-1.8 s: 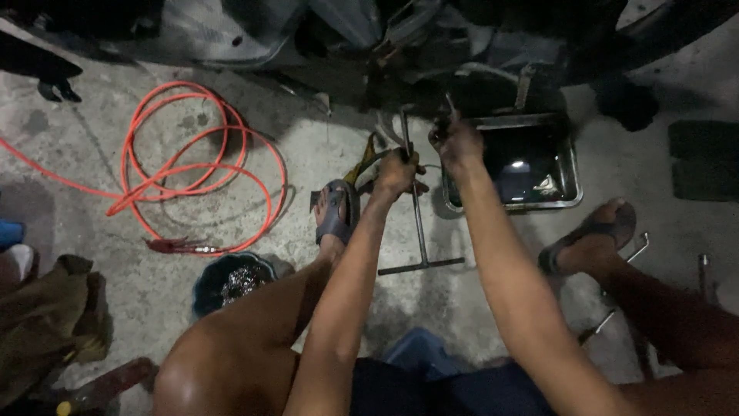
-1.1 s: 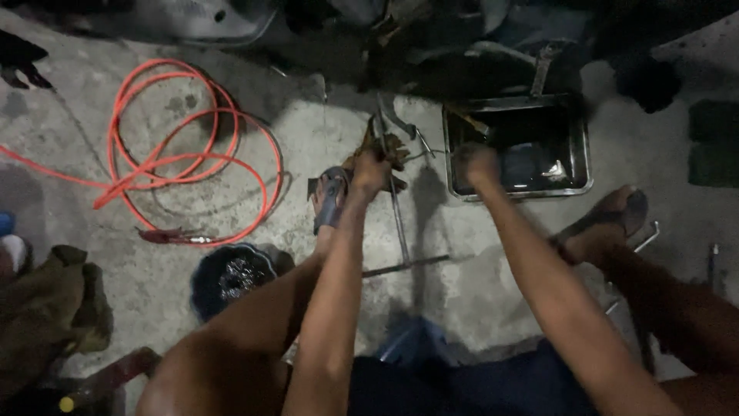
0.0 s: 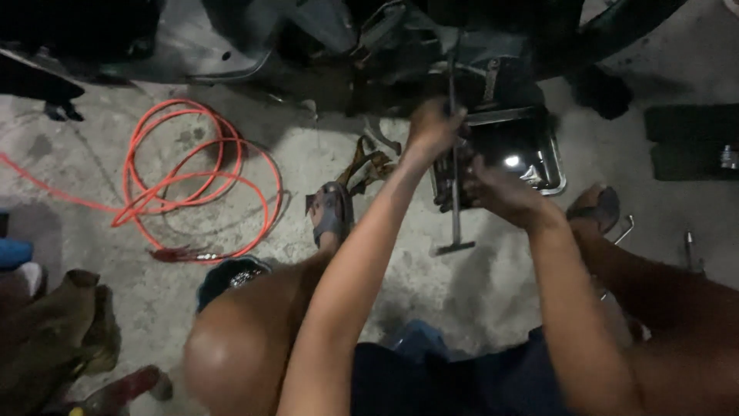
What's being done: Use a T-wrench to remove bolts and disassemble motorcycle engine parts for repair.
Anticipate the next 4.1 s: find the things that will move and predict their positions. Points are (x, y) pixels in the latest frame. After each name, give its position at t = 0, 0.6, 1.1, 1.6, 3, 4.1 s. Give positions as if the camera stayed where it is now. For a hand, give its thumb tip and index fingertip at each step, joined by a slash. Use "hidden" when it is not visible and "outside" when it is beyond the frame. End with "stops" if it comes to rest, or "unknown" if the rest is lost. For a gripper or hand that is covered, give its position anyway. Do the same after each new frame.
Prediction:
metal T-handle wrench: (454, 156) (467, 172) (464, 160) (463, 156) (460, 146) (451, 154)
left hand: (469, 110)/(457, 107) (479, 119)/(468, 116) (463, 113)/(455, 111) (465, 108)/(454, 106) (468, 135)/(454, 122) (460, 142)/(447, 127)
right hand: (461, 161)/(461, 166) (463, 194)/(452, 200) (459, 186)/(453, 195) (462, 181)/(461, 189) (653, 155)/(656, 149) (453, 196)/(447, 199)

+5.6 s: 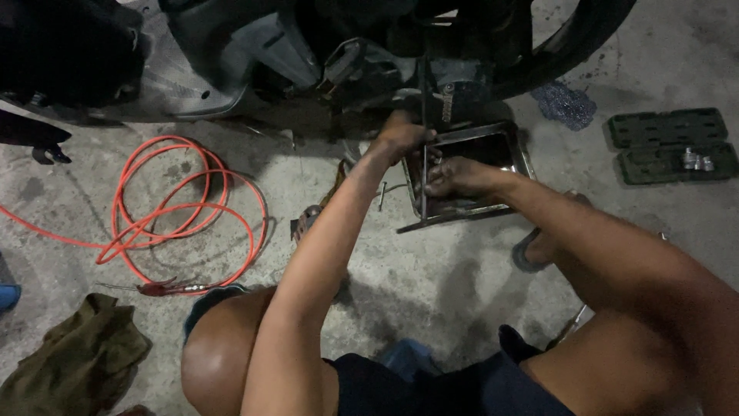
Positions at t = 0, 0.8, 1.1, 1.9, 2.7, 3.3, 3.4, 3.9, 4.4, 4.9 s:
left hand: (437, 136)/(427, 126) (438, 142)/(422, 128) (437, 137)/(424, 124) (438, 139)/(425, 126) (440, 134)/(430, 123) (445, 133)/(431, 121) (438, 136)/(427, 124) (438, 138)/(438, 131) (434, 144)/(435, 143) (436, 142)/(440, 143)
right hand: (423, 190)/(423, 191) (413, 193)/(424, 194) (414, 193)/(416, 194) (418, 191)/(422, 190) (416, 187)/(417, 191) (410, 184)/(423, 191) (409, 184)/(419, 191) (449, 58)/(464, 57) (434, 48)/(438, 51) (428, 51)/(438, 47)

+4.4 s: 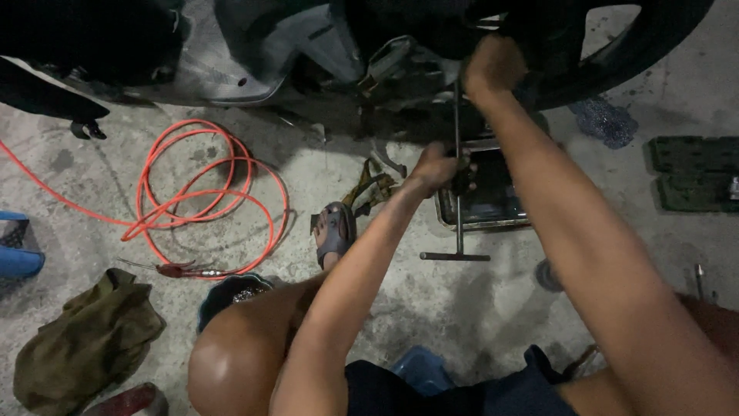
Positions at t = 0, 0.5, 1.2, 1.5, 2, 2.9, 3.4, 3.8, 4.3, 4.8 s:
metal T-handle wrench: (458, 168) (461, 168) (463, 167) (464, 166) (466, 168) (466, 166) (461, 167) (461, 166) (473, 165) (510, 157)
left hand: (467, 156)/(468, 155) (469, 154)/(472, 155) (472, 155)/(473, 155) (471, 154)/(472, 151) (473, 153)/(476, 149) (473, 154)/(474, 152) (480, 159)/(467, 143) (481, 155)/(466, 143) (482, 143)/(472, 133) (520, 143)/(508, 132)
right hand: (474, 56)/(479, 59) (468, 58)/(479, 55) (473, 56)/(482, 54) (473, 54)/(491, 48) (475, 59)/(490, 50) (540, 143)/(534, 134) (502, 220)/(507, 211) (521, 201)/(523, 199) (468, 199)/(476, 205) (506, 195)/(501, 210)

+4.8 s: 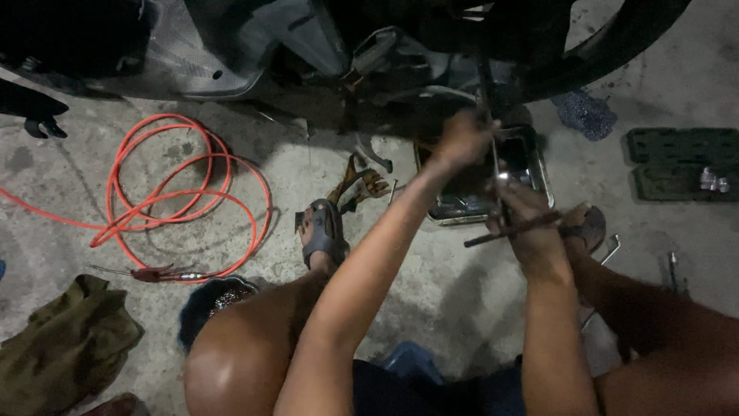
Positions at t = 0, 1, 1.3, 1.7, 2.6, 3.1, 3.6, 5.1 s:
metal T-handle wrench: (494, 144) (476, 181) (413, 166) (402, 170) (418, 163) stops
left hand: (504, 130)/(492, 120) (492, 131)/(476, 129) (421, 119)/(417, 122) (405, 124)/(401, 122) (424, 110)/(431, 123) (424, 104)/(426, 111) (428, 127)/(419, 133) (430, 155)/(420, 154)
right hand: (491, 182)/(487, 196) (481, 221)/(471, 233) (422, 206)/(407, 216) (433, 126)/(436, 137) (417, 203)/(411, 210) (424, 201)/(423, 201) (418, 203)/(413, 197) (405, 194)/(417, 197)

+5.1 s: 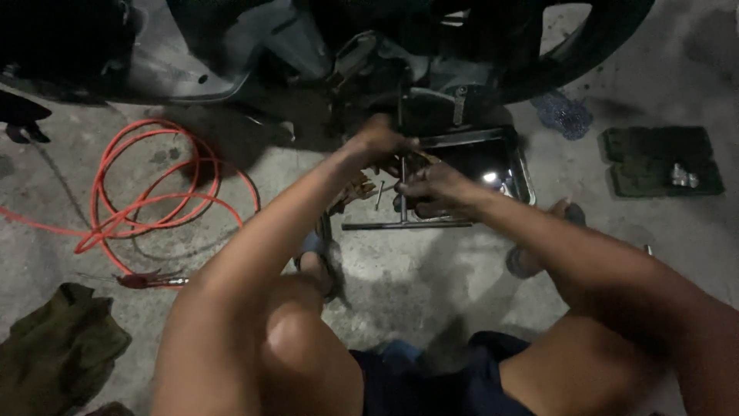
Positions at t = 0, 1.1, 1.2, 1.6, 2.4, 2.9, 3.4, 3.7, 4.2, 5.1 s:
left hand: (417, 146)/(408, 145) (411, 141)/(402, 138) (408, 137)/(399, 138) (411, 143)/(405, 136) (410, 138)/(404, 124) (405, 140)/(396, 130) (407, 135)/(397, 124) (407, 132)/(395, 121) (411, 127)/(408, 131) (417, 143)/(410, 142)
right hand: (393, 183)/(405, 186) (391, 205)/(399, 204) (395, 205)/(401, 202) (386, 191)/(399, 204) (392, 192)/(398, 200) (400, 195)/(394, 194) (388, 212)/(390, 193) (393, 196)/(402, 198) (404, 181)/(405, 183) (405, 181)/(402, 180)

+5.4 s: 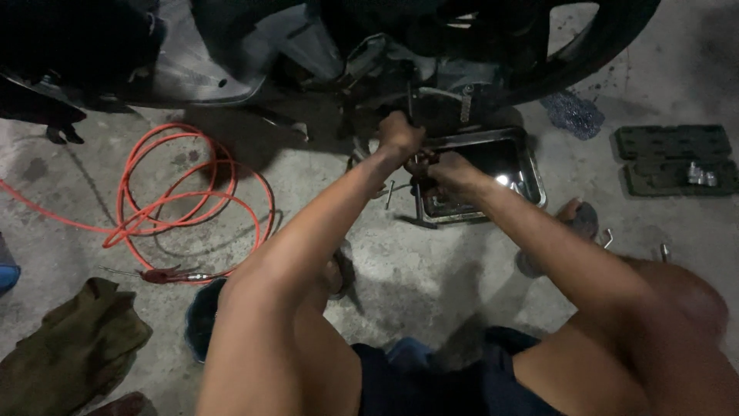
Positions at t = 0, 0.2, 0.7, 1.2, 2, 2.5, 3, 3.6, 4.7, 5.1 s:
metal T-handle wrench: (413, 153) (414, 150) (414, 154) (412, 149) (412, 147) (402, 149) (412, 149) (414, 150) (423, 142) (427, 136)
left hand: (423, 127)/(417, 131) (425, 124)/(415, 129) (418, 119)/(412, 127) (416, 110)/(416, 120) (416, 113)/(413, 120) (409, 130)/(408, 133) (418, 122)/(419, 129) (422, 124)/(423, 126) (430, 104)/(432, 115) (433, 103)/(435, 114)
right hand: (418, 171)/(412, 166) (413, 171)/(408, 172) (410, 165)/(406, 160) (419, 151)/(415, 156) (418, 159)/(412, 150) (418, 52)/(430, 35) (427, 50)/(429, 17) (422, 43)/(432, 13) (438, 168)/(429, 177) (434, 152)/(425, 160)

